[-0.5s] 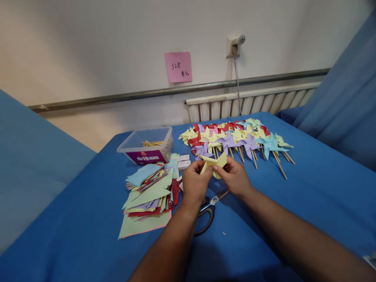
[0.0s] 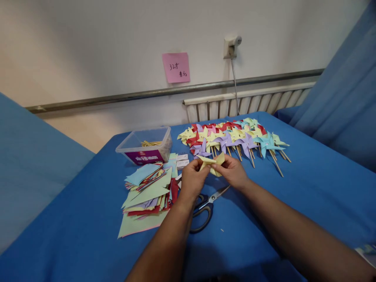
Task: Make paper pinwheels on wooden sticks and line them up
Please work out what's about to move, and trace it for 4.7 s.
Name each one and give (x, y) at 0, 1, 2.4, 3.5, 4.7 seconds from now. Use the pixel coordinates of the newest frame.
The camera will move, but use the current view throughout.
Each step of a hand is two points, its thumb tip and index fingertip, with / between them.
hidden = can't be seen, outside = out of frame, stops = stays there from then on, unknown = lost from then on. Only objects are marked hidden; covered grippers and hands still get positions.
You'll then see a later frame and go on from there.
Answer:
yellow paper pinwheel: (212, 163) (213, 161) (212, 154) (210, 160) hidden
right hand: (211, 166)/(214, 163) (211, 165)/(212, 159) (217, 160)/(216, 162) (212, 162)/(213, 158) unknown

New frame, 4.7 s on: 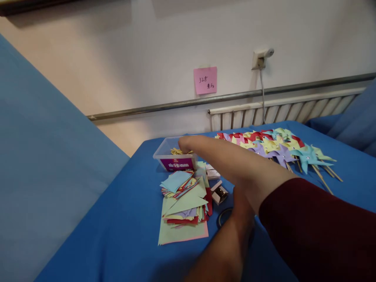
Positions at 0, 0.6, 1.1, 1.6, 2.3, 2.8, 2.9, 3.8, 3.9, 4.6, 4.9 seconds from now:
yellow paper pinwheel: hidden hidden (257, 181) (244, 167) (244, 167) (245, 168) (245, 167) (251, 167) stops
wooden stick: hidden hidden (221, 131) (268, 197) (277, 213) (274, 212) (272, 210) (268, 205) stops

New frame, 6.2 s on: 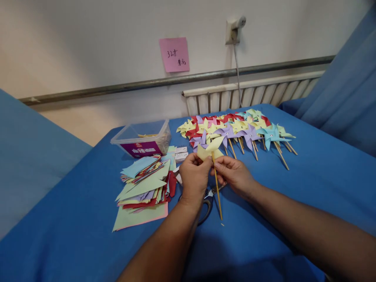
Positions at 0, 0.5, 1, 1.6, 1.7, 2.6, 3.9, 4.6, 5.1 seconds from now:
wooden stick: (217, 186) (217, 187) (216, 187) (215, 186) (215, 186) (219, 188) (221, 184) (230, 189) (230, 186)
left hand: (212, 157)/(207, 160) (211, 157)/(207, 159) (211, 158)/(207, 160) (211, 157)/(207, 161) (211, 158)/(207, 160) (210, 156)/(206, 158) (212, 156)/(207, 155) (214, 156)/(207, 153) (216, 156)/(209, 152)
right hand: (214, 163)/(212, 168) (212, 163)/(213, 168) (212, 164)/(213, 168) (212, 163)/(213, 168) (212, 163)/(214, 168) (213, 163)/(212, 169) (213, 164)/(214, 163) (216, 163)/(215, 157) (216, 165)/(214, 157)

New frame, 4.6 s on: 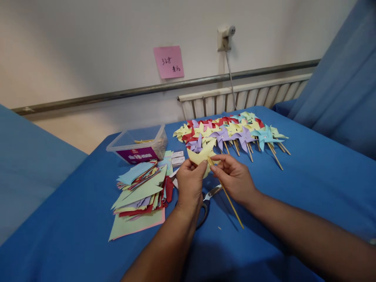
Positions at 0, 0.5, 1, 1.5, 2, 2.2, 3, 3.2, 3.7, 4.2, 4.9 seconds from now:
wooden stick: (226, 193) (226, 190) (221, 189) (219, 189) (218, 190) (218, 189) (218, 190) (218, 190) (218, 190) (218, 187) (219, 193)
left hand: (209, 160)/(203, 158) (210, 160)/(205, 157) (209, 160)/(204, 159) (209, 160)/(204, 161) (209, 160)/(204, 162) (208, 161)/(203, 162) (208, 161)/(203, 162) (208, 160)/(203, 163) (209, 161)/(205, 162) (214, 162)/(207, 156) (218, 163)/(211, 157)
right hand: (211, 168)/(210, 161) (211, 169)/(210, 161) (209, 169)/(214, 165) (208, 169)/(214, 167) (208, 169)/(213, 168) (208, 169)/(214, 168) (207, 170)/(213, 170) (207, 170)/(214, 170) (207, 171)/(216, 172) (209, 169)/(216, 171) (215, 159)/(218, 162)

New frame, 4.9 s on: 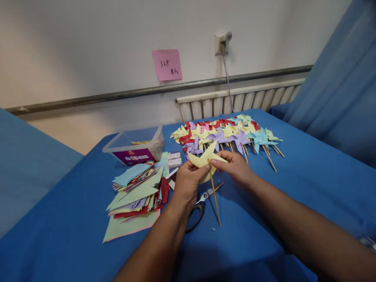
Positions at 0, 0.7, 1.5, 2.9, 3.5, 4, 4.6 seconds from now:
yellow paper pinwheel: (207, 160) (207, 165) (208, 167) (208, 166) (208, 167) (205, 164) (198, 159)
wooden stick: (214, 194) (219, 204) (216, 207) (216, 206) (216, 207) (219, 200) (221, 182)
left hand: (213, 165)/(207, 159) (213, 169)/(209, 163) (214, 170)/(211, 164) (214, 171)/(210, 164) (213, 169)/(210, 165) (210, 167)/(206, 162) (203, 162)/(198, 159)
right hand: (211, 161)/(213, 164) (207, 164)/(211, 166) (210, 166)/(214, 169) (210, 166)/(214, 168) (210, 168)/(213, 169) (211, 162)/(212, 167) (207, 170)/(212, 174)

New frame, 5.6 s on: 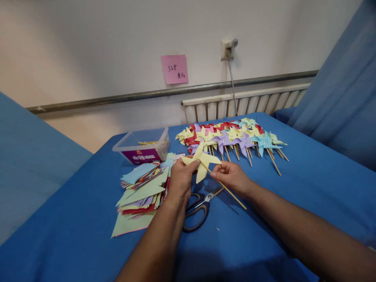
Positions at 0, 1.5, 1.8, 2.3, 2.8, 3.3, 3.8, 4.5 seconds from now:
yellow paper pinwheel: (201, 159) (205, 156) (205, 159) (208, 163) (214, 167) (216, 169) (216, 172) (214, 170)
wooden stick: (223, 186) (217, 187) (213, 193) (208, 202) (211, 204) (206, 207) (203, 207) (202, 205)
left hand: (203, 160)/(196, 157) (202, 157)/(200, 158) (206, 159)/(203, 159) (209, 163)/(208, 162) (216, 167)/(215, 165) (217, 170)/(216, 168) (218, 171)/(218, 168) (217, 170)/(215, 171)
right hand: (209, 174)/(215, 176) (210, 170)/(208, 176) (207, 175)/(205, 182) (218, 162)/(215, 165) (218, 162)/(218, 164) (221, 158)/(218, 162) (222, 156)/(218, 163) (218, 163)/(212, 158)

